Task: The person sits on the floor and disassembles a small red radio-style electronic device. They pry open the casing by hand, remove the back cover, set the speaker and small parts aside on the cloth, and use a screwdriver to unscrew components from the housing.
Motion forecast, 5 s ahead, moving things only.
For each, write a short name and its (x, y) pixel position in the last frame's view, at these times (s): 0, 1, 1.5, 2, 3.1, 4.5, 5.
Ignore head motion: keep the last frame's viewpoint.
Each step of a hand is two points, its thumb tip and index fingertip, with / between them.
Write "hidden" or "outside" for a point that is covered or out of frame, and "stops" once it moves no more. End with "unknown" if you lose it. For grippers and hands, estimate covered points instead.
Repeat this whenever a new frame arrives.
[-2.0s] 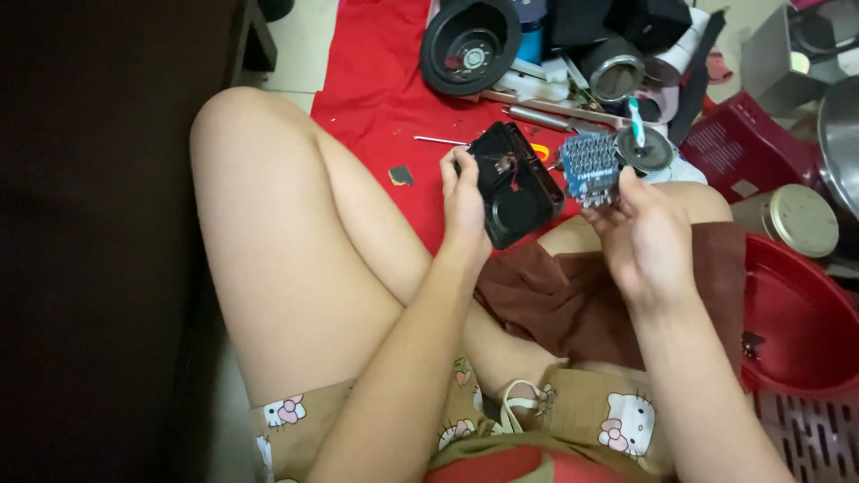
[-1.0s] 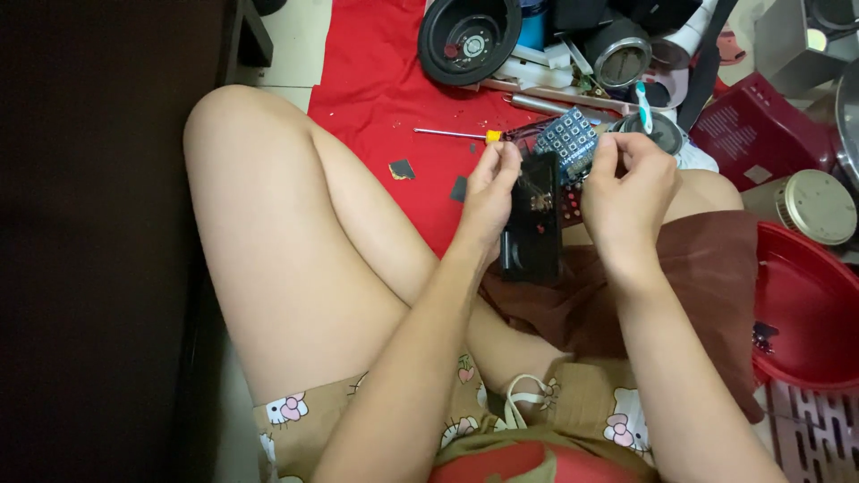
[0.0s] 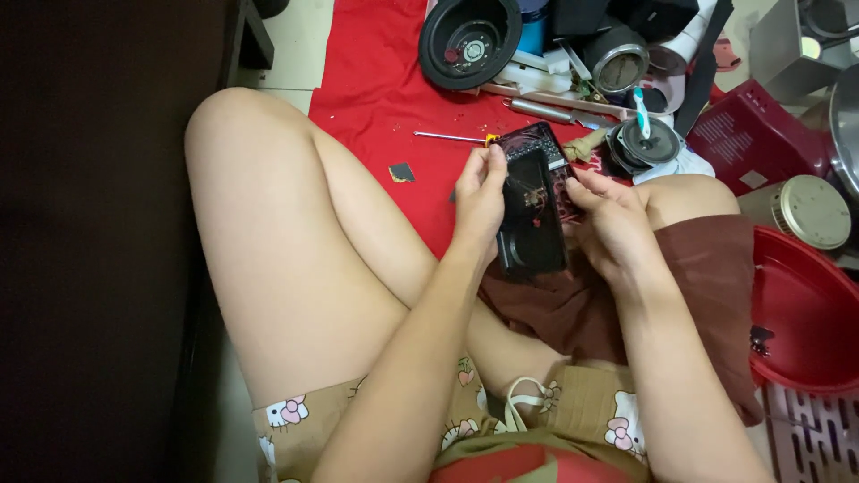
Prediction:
black radio back cover: (530, 212) (515, 201) (511, 204) (513, 208) (524, 217) (507, 246) (503, 249)
blue circuit board: (553, 158) (547, 175) (548, 178) (560, 174) (575, 188) (543, 202) (541, 199)
red radio front casing: (548, 158) (528, 145) (541, 148) (559, 145) (586, 154) (517, 173) (524, 174)
left hand: (493, 144)/(504, 162) (468, 144)/(482, 156) (471, 146)/(484, 153) (482, 144)/(492, 142) (497, 153)/(510, 169) (503, 168)/(500, 187) (497, 150)/(502, 189)
right hand: (573, 181)/(569, 168) (551, 191)/(552, 166) (542, 204)/(554, 174) (550, 199)/(561, 170) (567, 181)/(597, 163) (562, 177)/(577, 184) (541, 184)/(560, 186)

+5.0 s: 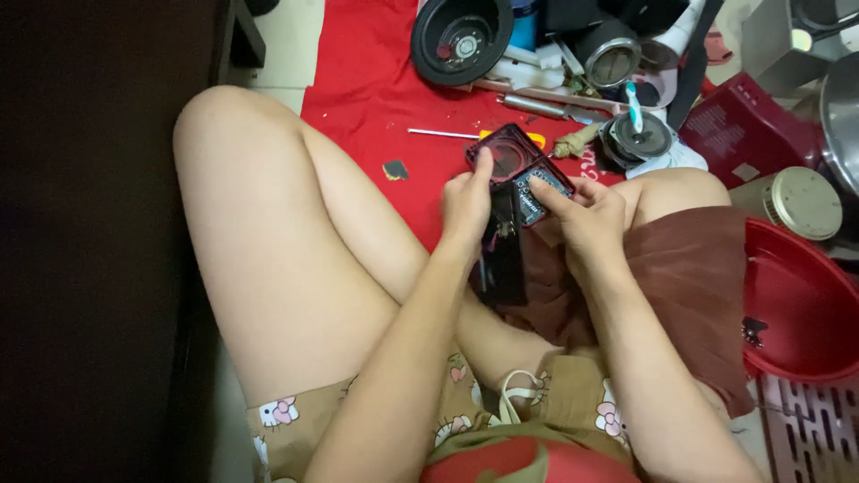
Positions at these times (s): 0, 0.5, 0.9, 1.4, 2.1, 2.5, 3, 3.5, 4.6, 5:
black radio back cover: (501, 247) (469, 159) (488, 190) (470, 232) (464, 170) (515, 172) (496, 188) (497, 197) (496, 194) (497, 204)
blue circuit board: (537, 196) (527, 207) (521, 198) (558, 182) hidden hidden hidden hidden hidden hidden
red radio front casing: (519, 172) (530, 171) (523, 175) (555, 160) (479, 156) (525, 146) hidden hidden hidden (537, 195)
left hand: (492, 148)/(499, 187) (403, 76)/(418, 115) (496, 136)/(468, 131) (485, 201)/(469, 218) (442, 151)/(451, 147) (480, 146)/(479, 176) (488, 163)/(462, 188) (482, 176)/(449, 201) (472, 177)/(444, 200) (441, 177)/(459, 206)
right hand: (536, 182)/(556, 182) (535, 178)/(544, 176) (549, 174)/(544, 167) (584, 169)/(589, 163) (478, 225)/(492, 164) (528, 183)/(552, 166) (538, 172)/(522, 194) (532, 174)/(517, 198) (528, 173)/(519, 195) (521, 187)/(525, 206)

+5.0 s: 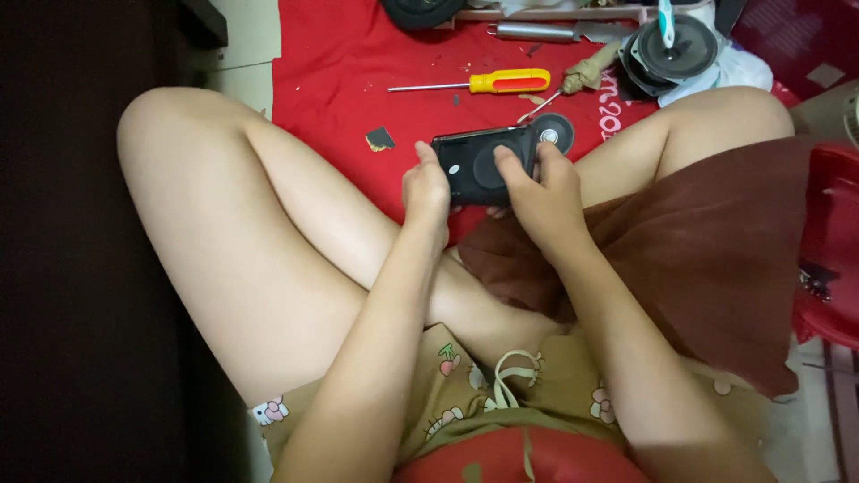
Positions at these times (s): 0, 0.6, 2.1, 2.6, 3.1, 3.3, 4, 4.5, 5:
black radio back cover: (483, 168) (496, 153) (496, 154) (498, 186) (602, 97) (695, 16) outside outside outside
red radio front casing: (529, 150) (526, 151) (530, 146) (574, 132) (630, 113) (699, 27) hidden hidden hidden
brown towel: (658, 255) (658, 255) (658, 255) (658, 255) (658, 255) (658, 255) (658, 255) (615, 259) (606, 249)
left hand: (416, 144)/(446, 171) (442, 136)/(450, 172) (447, 131)/(443, 159) (472, 119)/(467, 147) (471, 129)/(485, 159) (488, 143)/(485, 173) (496, 159)/(490, 177) (536, 187)/(519, 186) (541, 184)/(514, 190)
right hand: (503, 147)/(513, 167) (499, 139)/(511, 159) (488, 149)/(503, 158) (532, 172)/(539, 165) (697, 84)/(678, 88) (769, 13)/(734, 25) outside (659, 200)/(753, 179) (668, 192)/(732, 201)

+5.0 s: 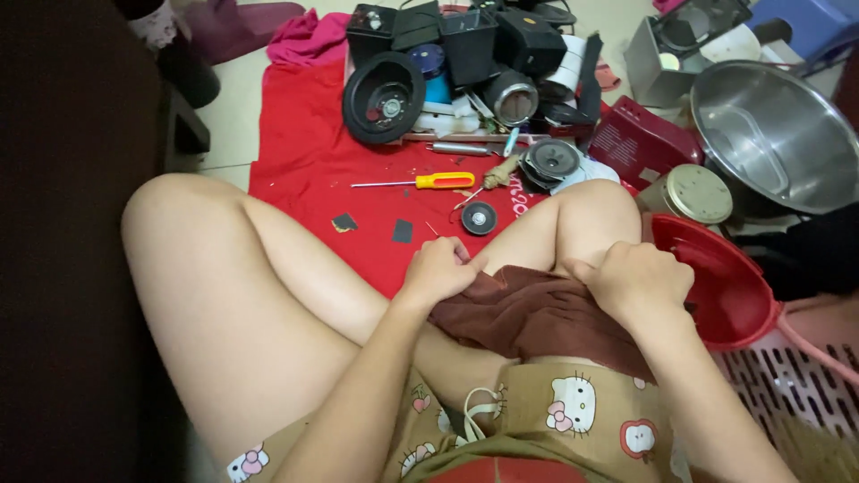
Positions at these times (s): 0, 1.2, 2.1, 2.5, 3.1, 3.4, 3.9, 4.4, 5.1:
brown towel: (544, 314) (569, 358) (563, 357) (564, 358) (566, 359) (560, 355) (544, 340) (559, 336) (556, 326)
left hand: (487, 260)/(467, 267) (487, 430)/(501, 372) (486, 423)/(490, 378) (489, 407)/(495, 361) (500, 416)/(481, 377) (492, 393)/(466, 379) (480, 299)/(470, 295) (468, 279)/(452, 288) (472, 262)/(456, 274)
right hand: (578, 263)/(623, 269) (556, 259)/(631, 256) (570, 257)/(632, 255) (570, 258)/(634, 257) (561, 255)/(634, 262) (558, 256)/(633, 264) (566, 254)/(619, 241) (589, 202)/(611, 194) (586, 191)/(593, 194)

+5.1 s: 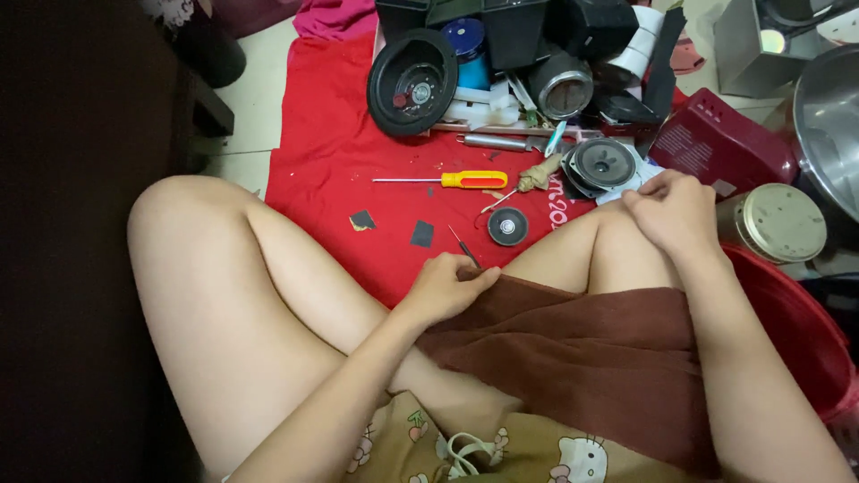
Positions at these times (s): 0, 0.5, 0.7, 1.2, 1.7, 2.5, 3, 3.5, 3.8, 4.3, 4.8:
maroon box-shaped player: (721, 145) (718, 135) (717, 138) (724, 89) (471, 223) (449, 250) (446, 248) (450, 256) (447, 231) (434, 228) (395, 222)
left hand: (493, 275)/(475, 285) (489, 273)/(475, 279) (491, 271)/(472, 280) (490, 274)/(471, 276) (356, 195)/(391, 212) (424, 227)/(416, 240) (434, 222)/(420, 226) (432, 238)/(404, 251) (434, 233)/(409, 239) (422, 217)/(414, 223) (392, 219)/(378, 226)
right hand: (634, 196)/(642, 199) (674, 153)/(725, 100) (688, 150)/(735, 104) (723, 129)/(775, 69) (522, 227)/(489, 201) (475, 272)/(461, 237) (488, 281)/(451, 236) (499, 268)/(463, 234) (470, 238)/(486, 225) (461, 245)/(471, 213) (464, 234)/(475, 214)

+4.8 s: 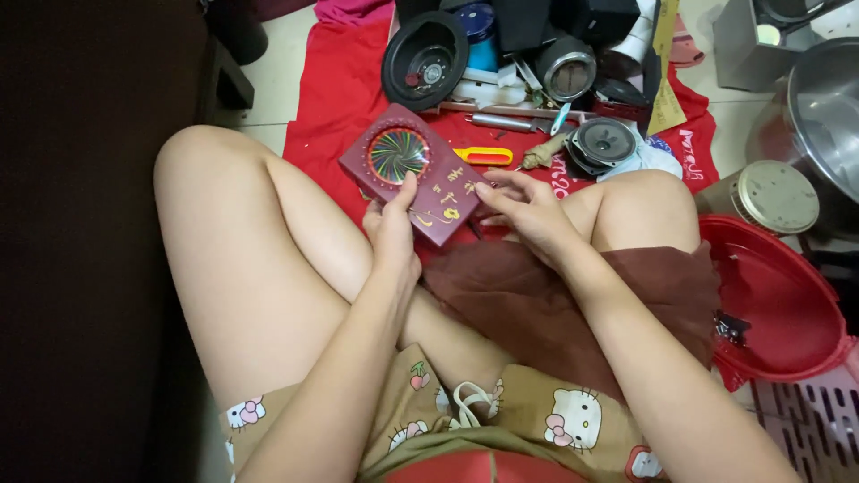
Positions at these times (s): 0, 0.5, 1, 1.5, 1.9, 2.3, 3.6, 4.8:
maroon box-shaped player: (413, 173) (429, 173) (457, 167) (443, 166) (470, 177) (443, 170) (398, 176) (383, 162)
left hand: (411, 170)/(395, 183) (431, 181)/(403, 169) (367, 170)/(398, 157) (387, 196)/(380, 176) (422, 175)/(405, 168) (429, 169)/(403, 187) (393, 167)/(395, 168) (381, 161)/(358, 163)
right hand: (477, 186)/(487, 175) (467, 220)/(478, 183) (507, 173)/(511, 157) (514, 177)/(552, 147) (518, 156)/(519, 165) (498, 191)/(507, 195) (440, 220)/(426, 173) (474, 235)/(478, 217)

